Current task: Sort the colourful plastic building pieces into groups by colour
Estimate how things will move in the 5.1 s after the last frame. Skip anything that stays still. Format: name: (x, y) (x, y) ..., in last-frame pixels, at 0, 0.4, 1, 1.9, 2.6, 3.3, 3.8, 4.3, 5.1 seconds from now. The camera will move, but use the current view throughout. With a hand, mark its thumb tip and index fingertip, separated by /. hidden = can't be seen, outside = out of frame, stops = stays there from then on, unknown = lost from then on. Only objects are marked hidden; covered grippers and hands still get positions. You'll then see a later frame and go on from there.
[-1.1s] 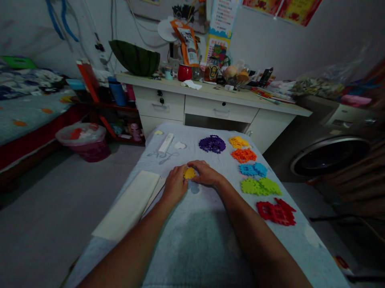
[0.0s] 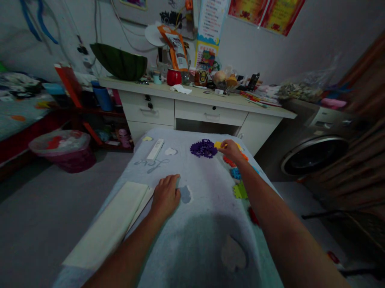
yellow plastic building piece: (218, 146) (232, 143) hidden hidden hidden hidden hidden hidden hidden
bunch of green building pieces: (240, 191) (240, 191) (240, 191) (240, 191) (253, 192) (248, 187) (244, 187) (232, 186) (210, 184)
bunch of red building pieces: (253, 216) (253, 216) (253, 216) (253, 216) (253, 216) (253, 216) (253, 216) (253, 216) (239, 210)
left hand: (177, 189)/(179, 177) (176, 189)/(180, 178) (176, 189)/(181, 178) (178, 190)/(182, 183) (180, 191)/(182, 184) (187, 195)/(190, 188) (195, 211)/(197, 193) (225, 245)/(217, 194) (210, 195)/(204, 175)
right hand: (219, 150)/(221, 148) (233, 144)/(235, 143) (237, 145)/(235, 142) (190, 197)/(191, 187) (262, 192)/(263, 185) (262, 196)/(266, 191) (251, 188)/(253, 181) unknown

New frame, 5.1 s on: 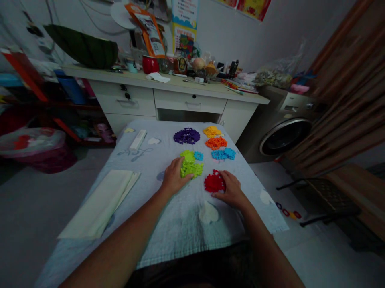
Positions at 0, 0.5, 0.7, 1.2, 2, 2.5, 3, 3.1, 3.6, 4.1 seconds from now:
bunch of green building pieces: (191, 165) (181, 156) (176, 155) (182, 158) (173, 160) (174, 163) (173, 172) (172, 172) (174, 175) (174, 175)
bunch of red building pieces: (214, 182) (193, 159) (184, 150) (180, 154) (179, 145) (179, 145) (188, 164) (184, 159) (178, 157) (178, 156)
bunch of blue building pieces: (223, 154) (223, 154) (223, 154) (221, 154) (184, 154) (184, 147) stops
left hand: (191, 174)/(185, 158) (181, 163)/(172, 150) (182, 166)/(174, 150) (181, 165)/(174, 154) (181, 162)/(177, 153) (178, 162)/(178, 157) (174, 157)/(174, 153) (173, 157)/(172, 153) (180, 162)/(175, 152) (179, 161)/(175, 151)
right hand: (213, 194)/(218, 172) (190, 164)/(192, 157) (186, 154)/(185, 149) (221, 150)/(231, 148) (186, 164)/(187, 146) (205, 184)/(209, 172) (195, 170)/(195, 160) (189, 164)/(190, 153) (215, 134)/(222, 133) (207, 143)/(211, 139)

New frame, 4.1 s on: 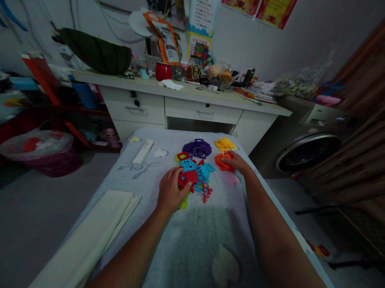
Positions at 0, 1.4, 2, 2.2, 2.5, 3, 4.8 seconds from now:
bunch of red building pieces: (188, 178) (181, 175) (179, 172) hidden hidden hidden hidden
bunch of orange building pieces: (224, 162) (209, 187) stops
bunch of purple building pieces: (197, 149) (196, 151) (194, 158) (185, 165) stops
bunch of yellow building pieces: (225, 145) (225, 145) (225, 145) (225, 145) (224, 145) (222, 144) (216, 165)
left hand: (189, 182)/(184, 170) (185, 179)/(181, 169) (180, 176)/(176, 166) (173, 172)/(168, 162) (183, 176)/(175, 165) (186, 178)/(179, 168) (186, 178)/(180, 168)
right hand: (221, 159)/(224, 154) (190, 144)/(197, 139) (194, 164)/(191, 154) (192, 178)/(184, 165) (211, 139)/(210, 140) (216, 143)/(226, 137) (209, 152)/(210, 151)

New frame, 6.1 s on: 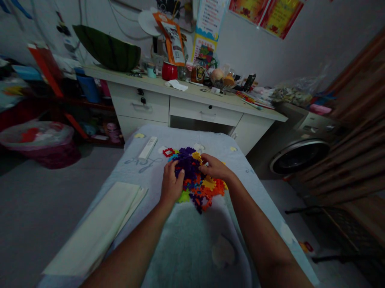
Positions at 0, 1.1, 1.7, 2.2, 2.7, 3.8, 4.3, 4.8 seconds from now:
bunch of purple building pieces: (187, 164) (185, 163) (193, 159) (192, 157) (192, 157) hidden hidden hidden
bunch of yellow building pieces: (203, 168) (208, 171) (210, 177) (210, 177) (213, 179) hidden hidden hidden
heap of mixed-colour building pieces: (196, 176) (196, 176) (197, 176) (200, 179) (200, 178) (200, 183) (199, 184) (196, 184)
left hand: (182, 170)/(180, 162) (189, 174)/(174, 158) (204, 194)/(205, 169) (200, 192)/(197, 165) (203, 181)/(202, 164) (201, 159)/(191, 148) (198, 180)/(198, 165) (197, 153)/(192, 146)
right hand: (200, 169)/(198, 163) (214, 170)/(213, 164) (215, 169)/(213, 163) (215, 171)/(212, 165) (216, 171)/(212, 166) (222, 167)/(218, 163) stops

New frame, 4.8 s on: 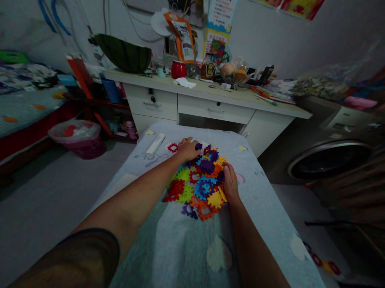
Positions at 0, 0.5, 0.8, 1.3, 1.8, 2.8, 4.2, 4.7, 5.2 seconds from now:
heap of mixed-colour building pieces: (199, 182) (200, 184) (196, 186) (198, 184) (203, 181) (203, 182) (202, 179) (204, 173) (203, 174)
left hand: (202, 151)/(198, 143) (211, 160)/(205, 159) (207, 174)/(205, 166) (181, 220)/(185, 177) (200, 167)/(195, 154) (201, 179)/(202, 160) (215, 231)/(214, 186) (219, 197)/(216, 174) (195, 166)/(188, 156)
right hand: (226, 167)/(222, 164) (226, 167)/(221, 164) (228, 167)/(221, 165) (228, 167)/(221, 165) (229, 167)/(221, 166) (229, 167)/(221, 165) (228, 167)/(222, 164) (230, 167)/(223, 161) (216, 171)/(222, 160)

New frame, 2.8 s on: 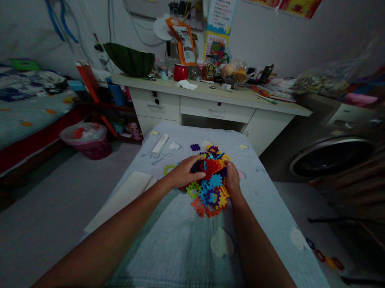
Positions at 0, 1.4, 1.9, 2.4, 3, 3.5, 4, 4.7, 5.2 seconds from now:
heap of mixed-colour building pieces: (206, 178) (204, 175) (206, 170) (206, 171) (205, 170) (202, 171) (199, 170) (201, 171) (200, 179)
left hand: (204, 174)/(205, 157) (218, 223)/(217, 182) (221, 192)/(218, 170) (198, 164)/(191, 154) (203, 185)/(191, 156) (194, 172)/(187, 154) (190, 164)/(184, 151) (189, 161)/(182, 150) (190, 164)/(182, 149)
right hand: (230, 164)/(223, 163) (229, 164)/(223, 162) (231, 163)/(224, 158) (218, 168)/(224, 157) (218, 169)/(223, 159) (209, 168)/(207, 157) (201, 152)/(202, 144) (209, 156)/(211, 148) (202, 155)/(200, 147)

